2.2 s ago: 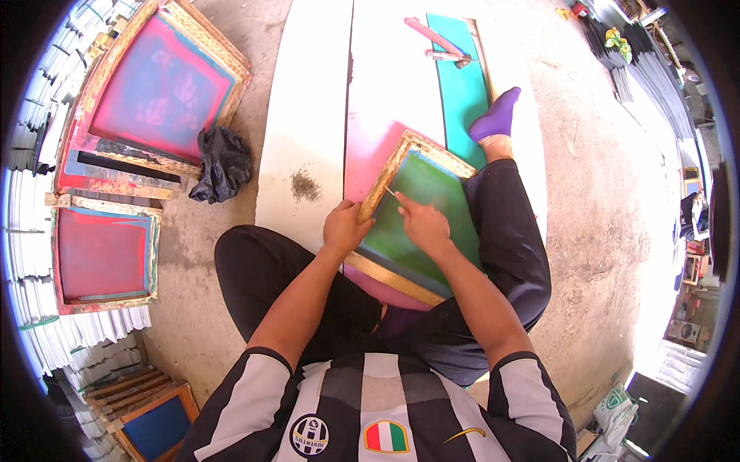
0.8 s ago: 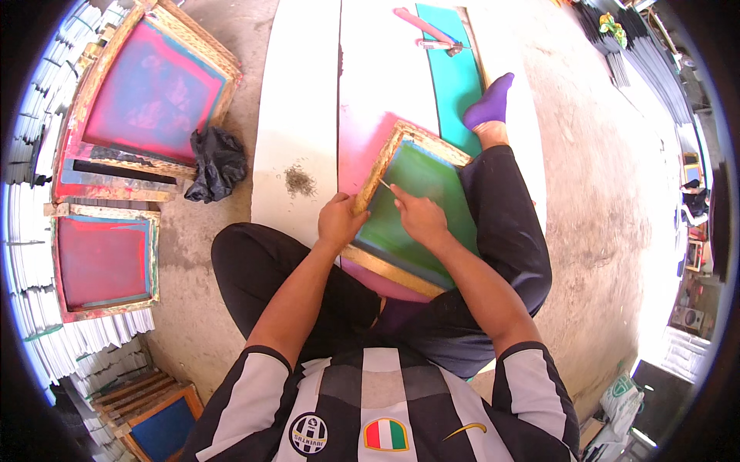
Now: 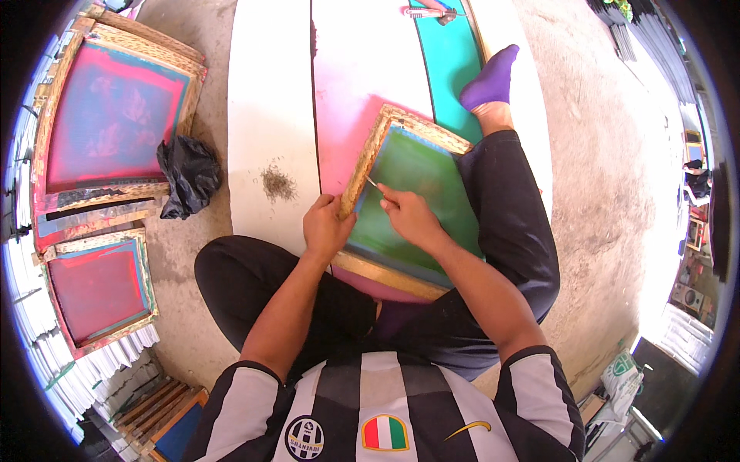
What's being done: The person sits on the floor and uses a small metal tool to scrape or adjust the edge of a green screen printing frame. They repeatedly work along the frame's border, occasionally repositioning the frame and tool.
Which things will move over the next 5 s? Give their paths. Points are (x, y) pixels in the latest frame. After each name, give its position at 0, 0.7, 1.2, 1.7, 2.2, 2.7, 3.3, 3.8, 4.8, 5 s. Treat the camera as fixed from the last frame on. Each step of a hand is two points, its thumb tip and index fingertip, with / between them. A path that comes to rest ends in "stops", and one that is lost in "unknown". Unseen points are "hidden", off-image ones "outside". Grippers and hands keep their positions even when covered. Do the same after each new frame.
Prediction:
small metal screwdriver: (378, 187) (378, 185) (379, 177) (379, 175) (380, 173) (385, 174) (382, 175) (376, 174) (382, 173) (384, 173)
right hand: (385, 204)/(380, 183) (383, 193)/(380, 176) (393, 195)/(383, 177) (394, 202)/(381, 177) (389, 189)/(382, 173) (398, 189)/(390, 172) (394, 195)/(382, 174) (391, 191)/(381, 175) (391, 188)/(384, 169) (391, 187)/(382, 167)

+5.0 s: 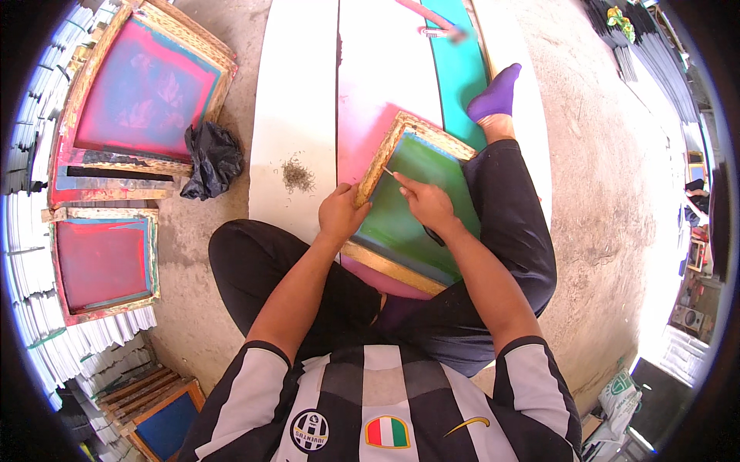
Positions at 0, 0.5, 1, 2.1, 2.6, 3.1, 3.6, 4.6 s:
right hand: (400, 189)/(392, 171) (402, 190)/(393, 173) (396, 172)/(390, 167) (408, 185)/(402, 168) (401, 186)/(398, 170) (404, 179)/(398, 175) (408, 183)/(402, 169) (403, 175)/(395, 171)

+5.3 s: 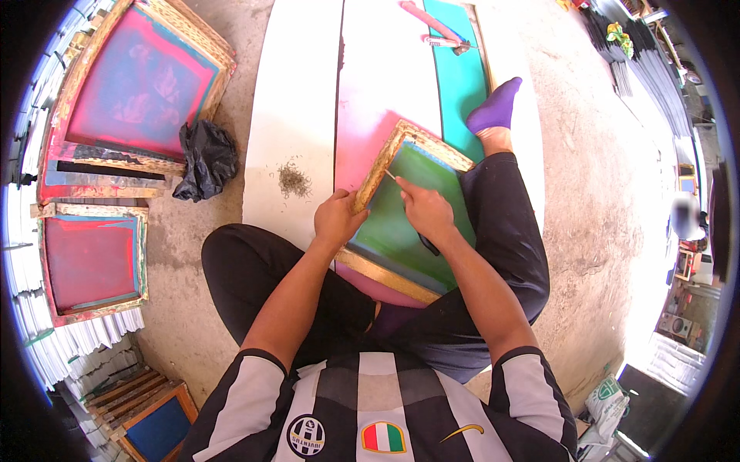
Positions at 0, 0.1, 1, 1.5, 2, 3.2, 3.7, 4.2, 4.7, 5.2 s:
right hand: (404, 195)/(399, 180) (404, 195)/(398, 181) (399, 197)/(394, 179) (400, 192)/(394, 176) (401, 186)/(397, 169) (406, 185)/(402, 168) (402, 180)/(399, 163) (407, 183)/(403, 168) (411, 188)/(403, 172) (405, 190)/(400, 174)

